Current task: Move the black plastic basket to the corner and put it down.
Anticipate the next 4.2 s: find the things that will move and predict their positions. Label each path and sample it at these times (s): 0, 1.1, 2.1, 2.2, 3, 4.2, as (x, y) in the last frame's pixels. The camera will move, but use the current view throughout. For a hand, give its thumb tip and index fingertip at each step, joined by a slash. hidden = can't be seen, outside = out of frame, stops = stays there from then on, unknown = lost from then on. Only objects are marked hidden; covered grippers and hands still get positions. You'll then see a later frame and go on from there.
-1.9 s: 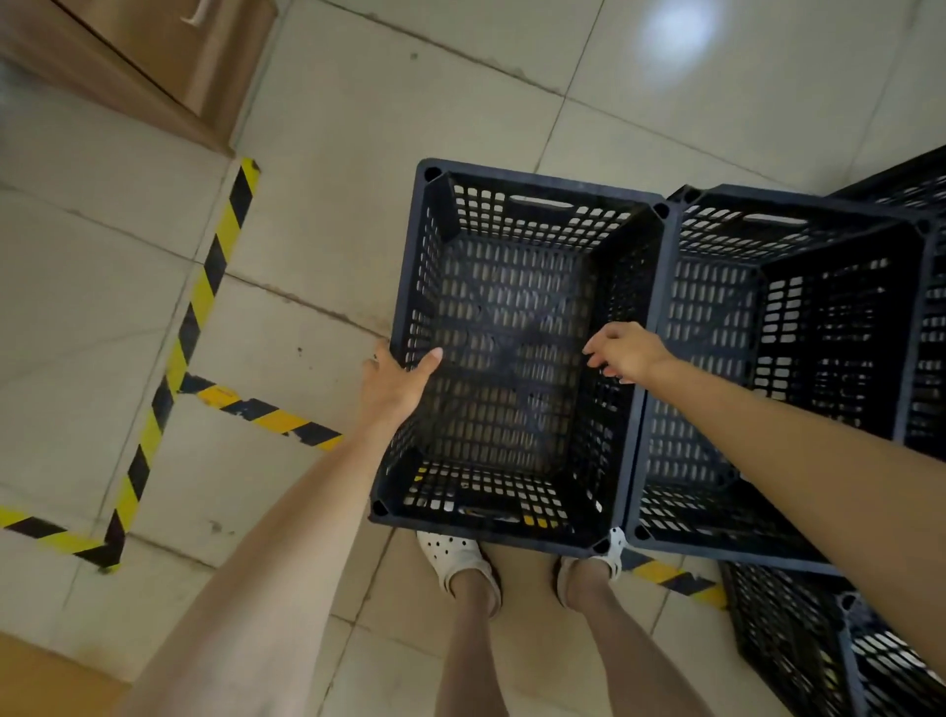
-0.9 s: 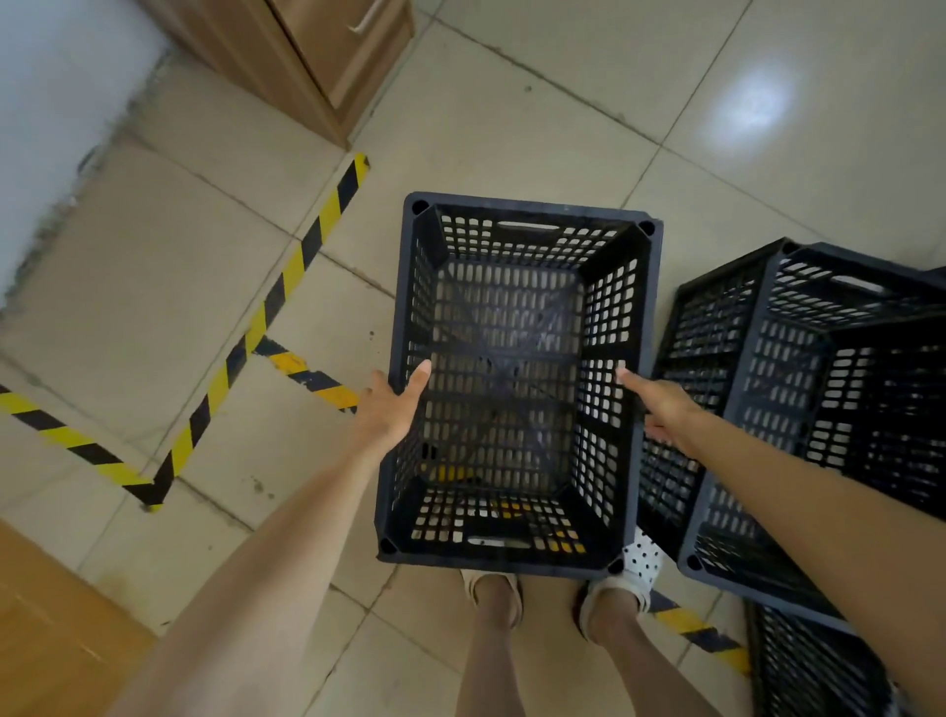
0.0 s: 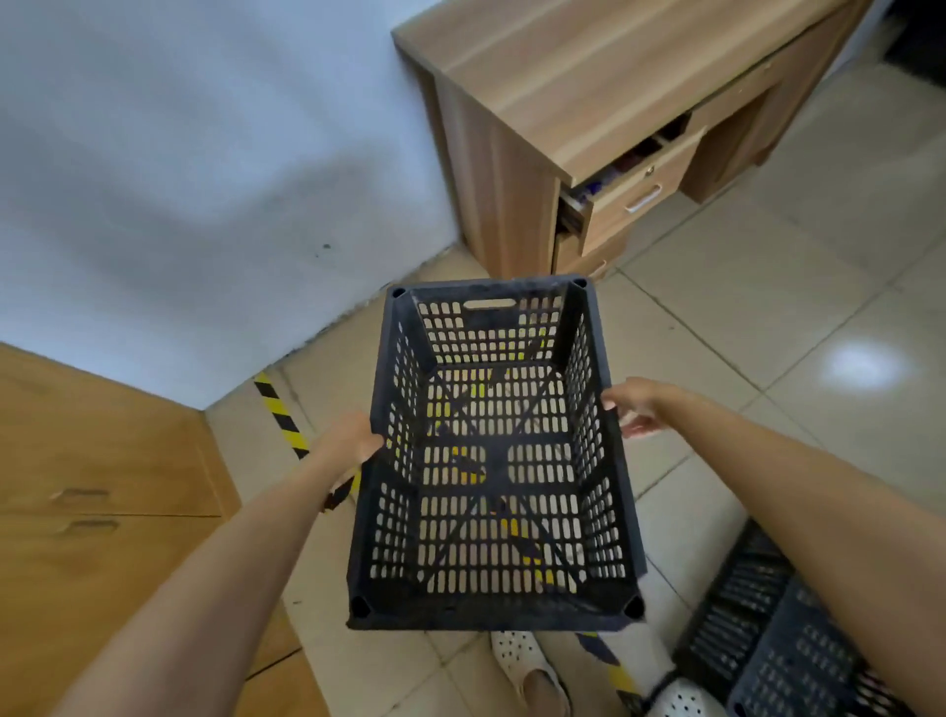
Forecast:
black plastic basket: (495, 455) (382, 307) (356, 301) (359, 303) (372, 322) (383, 333)
left hand: (379, 437)/(372, 440) (301, 338)/(286, 329) (301, 337)/(287, 336) (306, 338)/(293, 336) (327, 343)/(314, 348) (258, 126)/(270, 119)
right hand: (603, 400)/(602, 406) (446, 249)/(457, 258) (396, 252)/(403, 255) (399, 255)/(404, 257) (398, 279)/(407, 282) (322, 102)/(331, 115)

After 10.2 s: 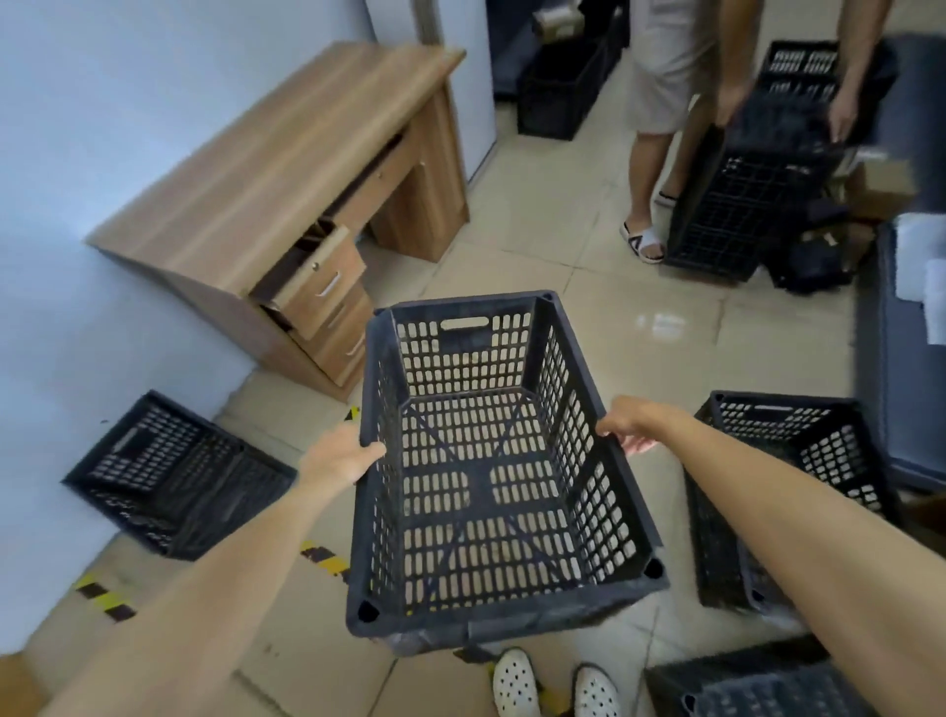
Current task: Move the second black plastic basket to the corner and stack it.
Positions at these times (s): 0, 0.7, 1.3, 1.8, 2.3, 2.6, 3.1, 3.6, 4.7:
black plastic basket: (488, 473) (287, 539) (146, 546) (125, 492) (107, 457) (107, 452) (146, 460) (169, 468) (205, 458)
left hand: (380, 442)/(372, 456) (29, 573)/outside outside outside outside outside outside outside outside
right hand: (602, 432)/(608, 437) (338, 397)/(338, 394) (149, 415)/(166, 407) (115, 364)/(127, 361) (82, 357)/(85, 349) (68, 359)/(81, 350) (100, 371)/(104, 359) (124, 378)/(124, 368) (7, 347)/outside

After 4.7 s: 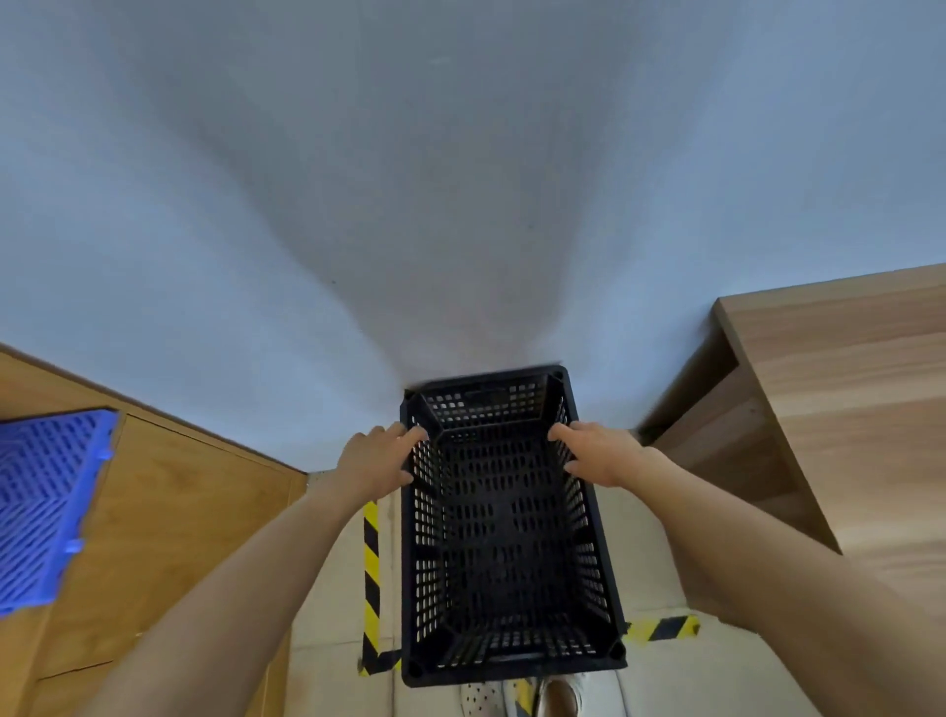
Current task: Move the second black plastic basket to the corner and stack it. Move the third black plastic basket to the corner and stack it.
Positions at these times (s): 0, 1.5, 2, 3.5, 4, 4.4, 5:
left hand: (410, 470)/(422, 430) outside outside unknown
right hand: (566, 458)/(550, 431) outside unknown

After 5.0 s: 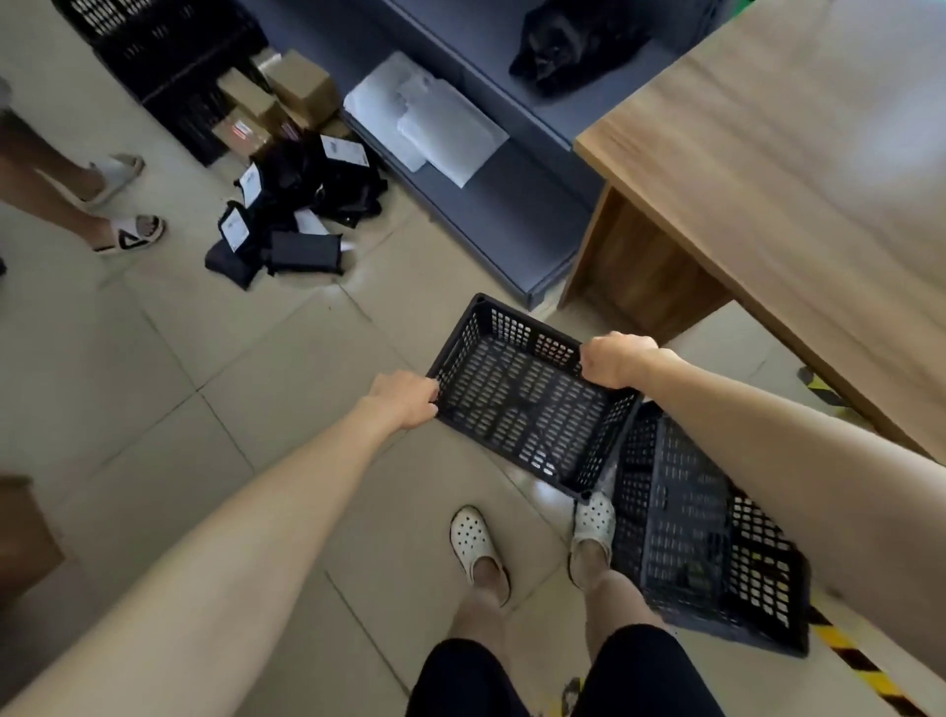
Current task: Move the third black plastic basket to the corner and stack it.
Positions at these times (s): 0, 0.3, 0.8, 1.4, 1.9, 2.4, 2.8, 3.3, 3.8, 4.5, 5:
black plastic basket with white label: (532, 396) (532, 396) (532, 396) (525, 400) (528, 411) (524, 432) (475, 460) (351, 534) outside outside outside
left hand: (432, 403)/(431, 398) (500, 411)/(488, 416) (508, 426)/(493, 427) (522, 439)/(500, 448) (505, 444)/(484, 456) (466, 449)/(440, 439) (394, 506)/(359, 493) (179, 654)/(146, 636) outside outside unknown
right hand: (585, 367)/(586, 369) (604, 355)/(605, 359) (603, 371)/(602, 364) (593, 377)/(603, 357) (579, 363)/(601, 361) (572, 374)/(599, 374) (540, 404)/(564, 405) (402, 465)/(419, 449) (167, 662)/(207, 598) outside outside

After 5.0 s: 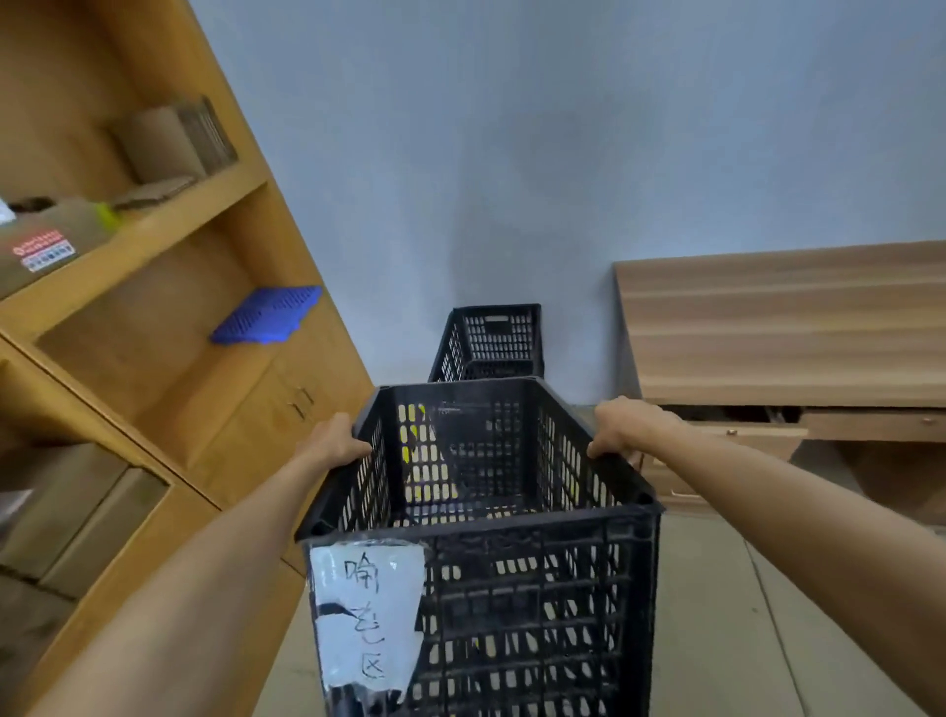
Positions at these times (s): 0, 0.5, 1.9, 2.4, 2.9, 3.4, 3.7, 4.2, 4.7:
black plastic basket with white label: (480, 532) (462, 369) (463, 294) (469, 288) (484, 287) (478, 291) (475, 292) stops
left hand: (367, 451)/(354, 449) (380, 320)/(378, 299) (417, 272)/(419, 258) (417, 274)/(417, 258) (428, 275)/(425, 257) (417, 292)/(421, 265) (411, 297)/(416, 267) (408, 294)/(416, 269) (417, 297)/(420, 268)
right hand: (586, 453)/(603, 441) (553, 363)/(570, 365) (519, 294)/(529, 297) (526, 282)/(532, 284) (538, 280)/(545, 280) (526, 279)/(534, 281) (522, 280)/(533, 286) (521, 278)/(535, 282) (518, 296)/(539, 293)

